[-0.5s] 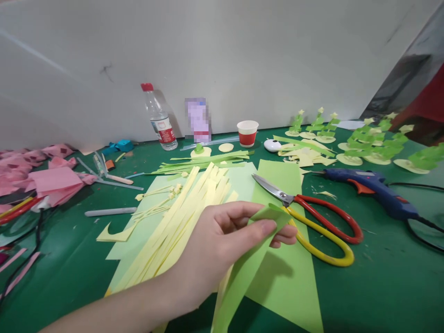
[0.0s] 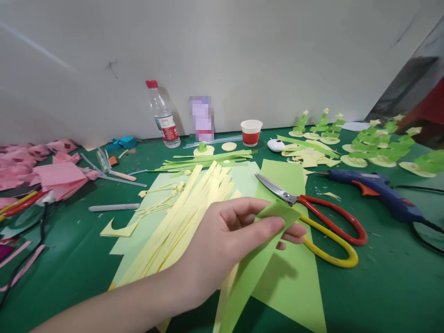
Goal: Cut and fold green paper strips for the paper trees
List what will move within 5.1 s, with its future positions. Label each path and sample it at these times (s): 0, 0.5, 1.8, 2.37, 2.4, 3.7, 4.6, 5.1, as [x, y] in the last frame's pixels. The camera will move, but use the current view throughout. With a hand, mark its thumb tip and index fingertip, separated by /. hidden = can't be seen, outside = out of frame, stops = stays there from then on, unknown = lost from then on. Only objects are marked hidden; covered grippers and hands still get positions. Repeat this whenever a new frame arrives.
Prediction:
long green paper strip: [253, 264] [259, 254] [272, 277] [271, 265] [268, 265] [261, 269] [255, 306] [263, 279]
left hand: [290, 221]/[306, 232] [286, 211]/[296, 213] [280, 228]/[291, 254] [285, 212]/[290, 239] [284, 212]/[289, 239] [298, 268]/[293, 294] [273, 285]/[262, 290] unknown

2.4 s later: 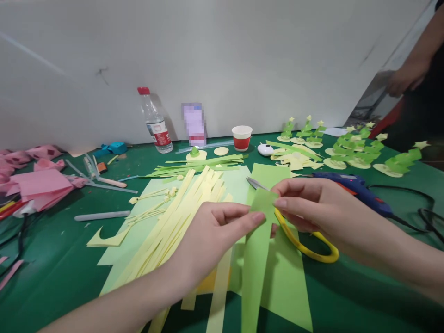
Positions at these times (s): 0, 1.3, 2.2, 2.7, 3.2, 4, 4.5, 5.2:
long green paper strip: [256, 264] [248, 267] [245, 305] [252, 278] [271, 274] [278, 261] [278, 261] [260, 279]
left hand: [269, 213]/[275, 238] [281, 264]/[277, 288] [262, 284]/[252, 290] unknown
right hand: [268, 209]/[274, 213] [283, 227]/[301, 243] [281, 271]/[293, 290] [299, 247]/[311, 268] [303, 253]/[310, 274] [307, 242]/[337, 249] [312, 236]/[337, 240] [303, 246]/[317, 254]

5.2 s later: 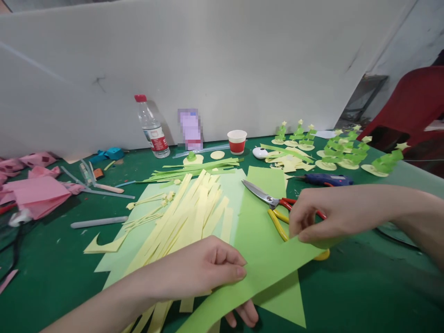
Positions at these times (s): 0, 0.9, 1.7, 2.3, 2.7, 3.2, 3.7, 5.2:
long green paper strip: [253, 277] [233, 247] [246, 243] [259, 254] [252, 258] [261, 265] [253, 274] [218, 260]
left hand: [262, 272]/[251, 300] [257, 247]/[257, 243] [226, 219]/[239, 228] [250, 241]/[260, 249] [235, 220]/[236, 214] [254, 250]/[255, 242] [260, 288]/[256, 302] [241, 212]/[248, 240]
right hand: [293, 244]/[307, 252] [259, 248]/[276, 256] [243, 264]/[267, 321] [237, 265]/[251, 298] [244, 271]/outside [241, 278]/[262, 330] [242, 314]/outside [247, 208]/[249, 216]

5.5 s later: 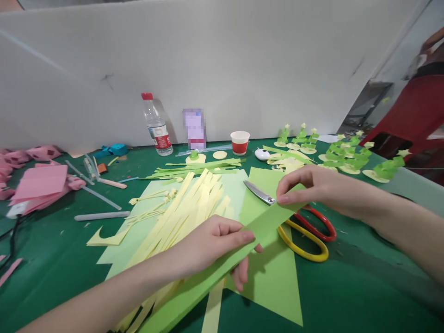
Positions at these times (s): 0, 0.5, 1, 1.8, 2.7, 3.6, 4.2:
long green paper strip: [219, 266] [206, 297] [213, 314] [255, 277] [246, 306] [243, 280] [242, 291]
left hand: [261, 232]/[262, 265] [265, 257]/[258, 292] [265, 272]/[256, 310] [276, 258]/[266, 301] [273, 278]/outside [274, 257]/[257, 302] [258, 269]/[267, 283]
right hand: [272, 207]/[278, 208] [261, 249]/[263, 263] [265, 271]/[271, 275] [320, 221]/[339, 230] [275, 282]/[277, 282] [318, 176]/[312, 181] [287, 269]/[300, 281]

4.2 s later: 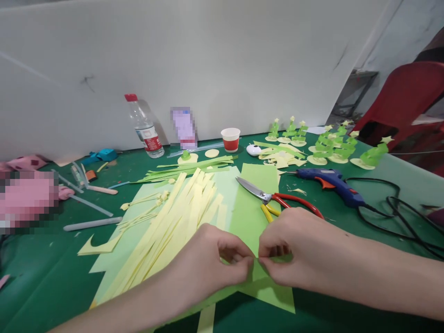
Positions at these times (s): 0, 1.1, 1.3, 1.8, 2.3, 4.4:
long green paper strip: [232, 288] [289, 266] [280, 273] [265, 226] [294, 223] [293, 238]
left hand: [248, 264]/[257, 277] [237, 264]/[248, 275] [242, 272]/[255, 285] [224, 227]/[229, 235] [234, 218]/[242, 216] [219, 209]/[226, 216]
right hand: [275, 262]/[288, 272] [274, 242]/[272, 235] [261, 256]/[251, 230] [271, 221]/[283, 242] [268, 226]/[277, 245] [265, 222]/[268, 238]

